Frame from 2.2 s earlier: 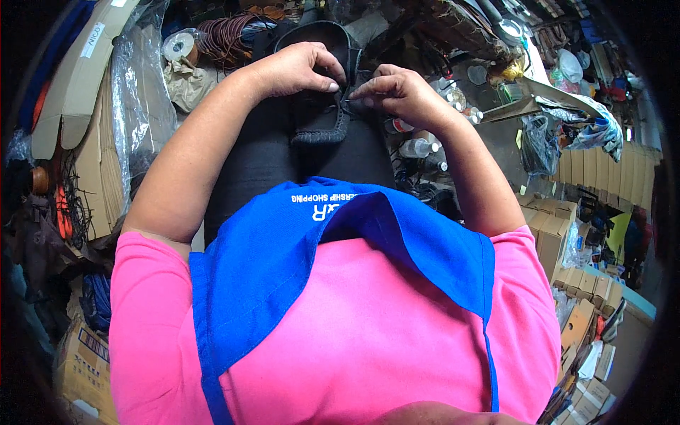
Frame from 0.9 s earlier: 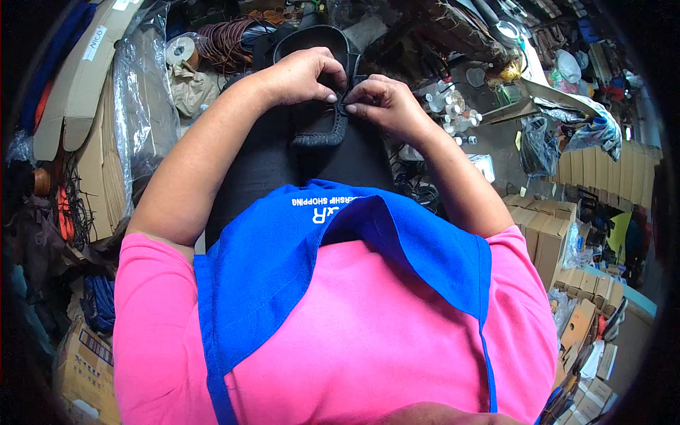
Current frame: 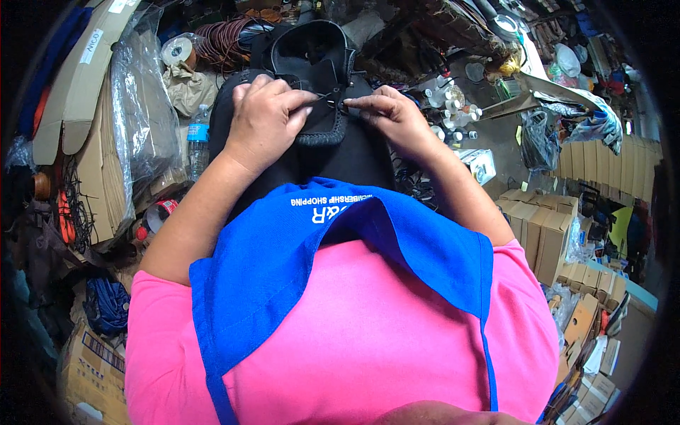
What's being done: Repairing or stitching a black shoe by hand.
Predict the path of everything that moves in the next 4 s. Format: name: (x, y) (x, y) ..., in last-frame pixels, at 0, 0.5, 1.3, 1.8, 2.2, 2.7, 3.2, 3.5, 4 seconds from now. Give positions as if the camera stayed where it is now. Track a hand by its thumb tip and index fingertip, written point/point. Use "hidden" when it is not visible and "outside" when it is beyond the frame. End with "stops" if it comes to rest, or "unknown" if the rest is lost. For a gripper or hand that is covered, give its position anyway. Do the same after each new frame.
black stitching thread: (331, 100) (337, 101) (342, 107) (342, 109) (340, 114) (342, 110) stops
metal sewing needle: (323, 97) (330, 103) (331, 106) (330, 107) (329, 112) hidden hidden hidden (327, 105)
left hand: (301, 111)/(310, 101) (296, 108)/(318, 99) (308, 111)/(321, 104) (311, 118)/(317, 108) (306, 128)/(316, 113) (310, 110)/(320, 104) (312, 114)/(316, 102) (312, 118)/(314, 104) (306, 111)/(314, 98)
right hand: (363, 119)/(349, 104) (364, 105)/(349, 99) (365, 113)/(350, 102) (364, 120)/(348, 104) (365, 121)/(349, 107) (362, 116)/(347, 105) (362, 118)/(346, 103) (356, 116)/(347, 104) (356, 112)/(346, 102)

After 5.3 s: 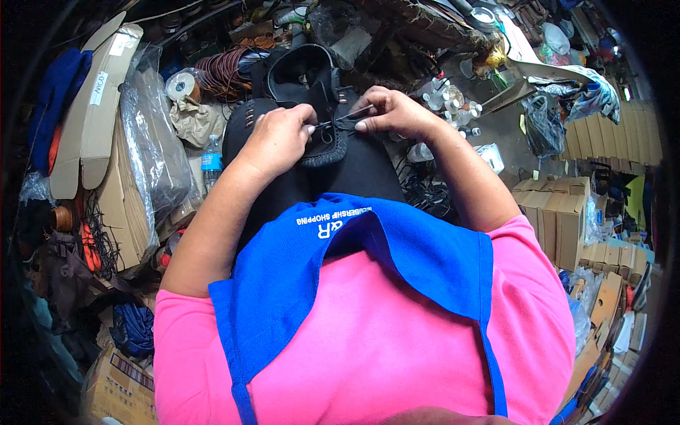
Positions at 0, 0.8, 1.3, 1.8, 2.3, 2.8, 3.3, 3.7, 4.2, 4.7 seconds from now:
black leather shoe: (317, 103) (310, 104) (309, 106) (309, 106) (316, 114) (315, 115) (313, 114) (311, 116) (310, 109) (307, 101)
black stitching thread: (338, 123) (336, 116) (327, 124) (326, 124) (341, 110) (339, 121) (335, 124) (323, 130) (322, 126) (305, 124)
metal sewing needle: (359, 112) (382, 106) (396, 103) (372, 105) (345, 109) hidden hidden hidden hidden hidden
left hand: (309, 128)/(307, 123) (312, 130)/(315, 125) (230, 165)/(234, 157) (189, 134)/(197, 140) (328, 108)/(321, 77) (325, 123)/(325, 112) (318, 129)/(333, 117) (316, 119)/(321, 106) (288, 107)/(289, 79) (216, 130)/(199, 131)
right hand: (358, 126)/(359, 119) (361, 111)/(358, 105) (413, 104)/(408, 103) (440, 63)/(432, 66) (362, 106)/(356, 100) (351, 124)/(345, 119) (356, 126)/(343, 121) (343, 122)/(345, 121) (352, 127)/(351, 122) (368, 113)/(375, 114)

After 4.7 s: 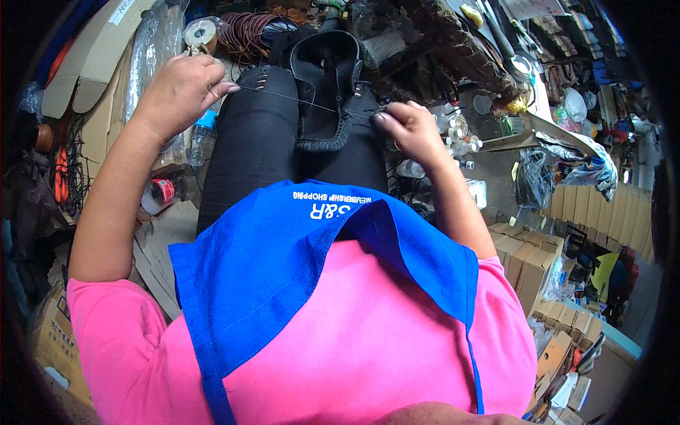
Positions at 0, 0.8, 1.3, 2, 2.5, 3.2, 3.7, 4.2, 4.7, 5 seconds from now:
black leather shoe: (322, 89) (322, 89) (322, 89) (322, 89) (338, 90) (340, 95) (343, 95) stops
black stitching thread: (319, 106) (319, 104) (319, 99) (329, 107) (360, 115) (352, 114) (369, 145) (370, 132) stops
left hand: (228, 84)/(210, 79) (220, 94)/(216, 96) (221, 88)/(214, 92) (234, 90)/(229, 93) (374, 77)/(347, 51) (354, 105)/(356, 90) (346, 105)/(359, 91) (352, 100)/(359, 95) stops
right hand: (382, 117)/(388, 120) (366, 124)/(375, 135) (368, 123)/(376, 134) (377, 132)/(384, 144) (381, 130)/(383, 140) (358, 122)/(364, 121) (391, 133)/(395, 136) (382, 124)/(376, 114) stops

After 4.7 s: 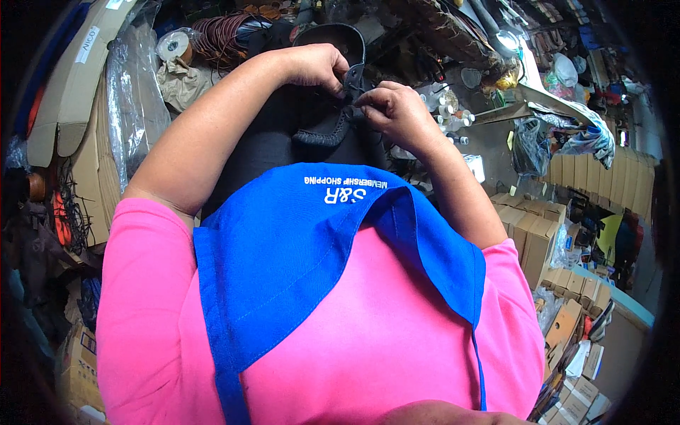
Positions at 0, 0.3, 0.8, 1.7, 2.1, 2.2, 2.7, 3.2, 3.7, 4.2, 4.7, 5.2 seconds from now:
black stitching thread: (359, 123) (358, 121) (354, 112) (353, 113) (353, 113) (353, 113) (347, 113) (343, 112) (341, 111) (327, 103) (325, 101) (343, 107)
metal sewing needle: hidden hidden hidden hidden hidden hidden hidden hidden hidden hidden (311, 117) (334, 104)
left hand: (338, 97)/(344, 91) (337, 96)/(343, 90) (345, 96)/(347, 89) (341, 98)/(346, 92) (340, 99)/(344, 94) (340, 100)/(345, 95) (330, 99)/(340, 98) (328, 99)/(337, 97) (333, 103)/(339, 97) (309, 66)/(324, 48) (290, 116)/(299, 109) (310, 101)/(323, 97)
right hand: (368, 111)/(361, 102) (367, 112)/(363, 104) (373, 112)/(364, 101) (368, 116)/(364, 108) (369, 113)/(361, 104) (369, 111)/(362, 104) (368, 116)/(361, 105) (370, 110)/(362, 103) (363, 116)/(354, 106) (356, 117)/(353, 107) (362, 131)/(349, 111) (365, 113)/(350, 105)

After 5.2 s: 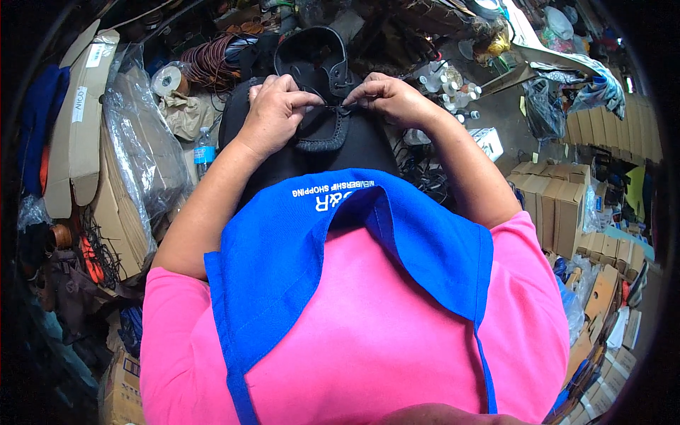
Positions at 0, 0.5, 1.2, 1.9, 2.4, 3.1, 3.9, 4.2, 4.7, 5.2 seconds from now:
black stitching thread: (338, 107) (338, 109) (337, 109) (340, 109) (338, 108) (332, 107) (345, 112) (350, 115) (363, 101) (333, 101)
metal sewing needle: (328, 106) hidden hidden (344, 107) (341, 106) (348, 103) hidden hidden hidden hidden
left hand: (304, 108)/(316, 102) (309, 111)/(319, 105) (306, 113)/(319, 105) (304, 112)/(312, 102) (319, 115)/(313, 104) (303, 114)/(303, 109) (319, 114)/(316, 109) (338, 113)/(323, 109) (343, 108)/(327, 106) (306, 115)/(311, 110)
right hand: (361, 108)/(345, 104) (362, 114)/(344, 106) (359, 114)/(343, 104) (356, 112)/(343, 96) (348, 113)/(337, 98) (355, 105)/(359, 104) (366, 118)/(362, 105) (356, 118)/(355, 116) (381, 91)/(379, 90) (365, 108)/(354, 103)

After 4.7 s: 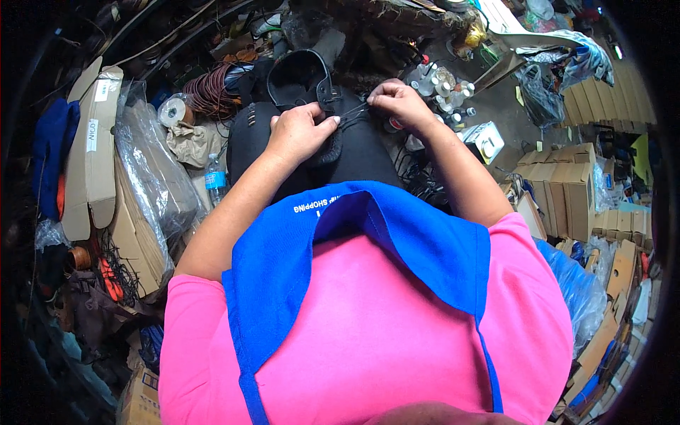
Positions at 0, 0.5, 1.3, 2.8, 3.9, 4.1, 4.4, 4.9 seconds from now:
black stitching thread: (354, 113) (326, 116) (324, 120) (337, 123) (311, 120) (305, 120) (305, 122) (303, 126)
left hand: (336, 121)/(321, 122) (302, 132)/(307, 127) (197, 131)/(206, 141) (319, 126)/(326, 117) (237, 128)/(232, 111) (244, 131)/(228, 129) (242, 132)/(224, 136) (232, 142)/(219, 145)
right hand: (369, 100)/(368, 100) (356, 119)/(345, 115) (421, 62)/(420, 71) (356, 120)/(343, 120) (392, 76)/(381, 85) (361, 105)/(362, 108) (358, 126)/(377, 126) (378, 130)/(391, 130)

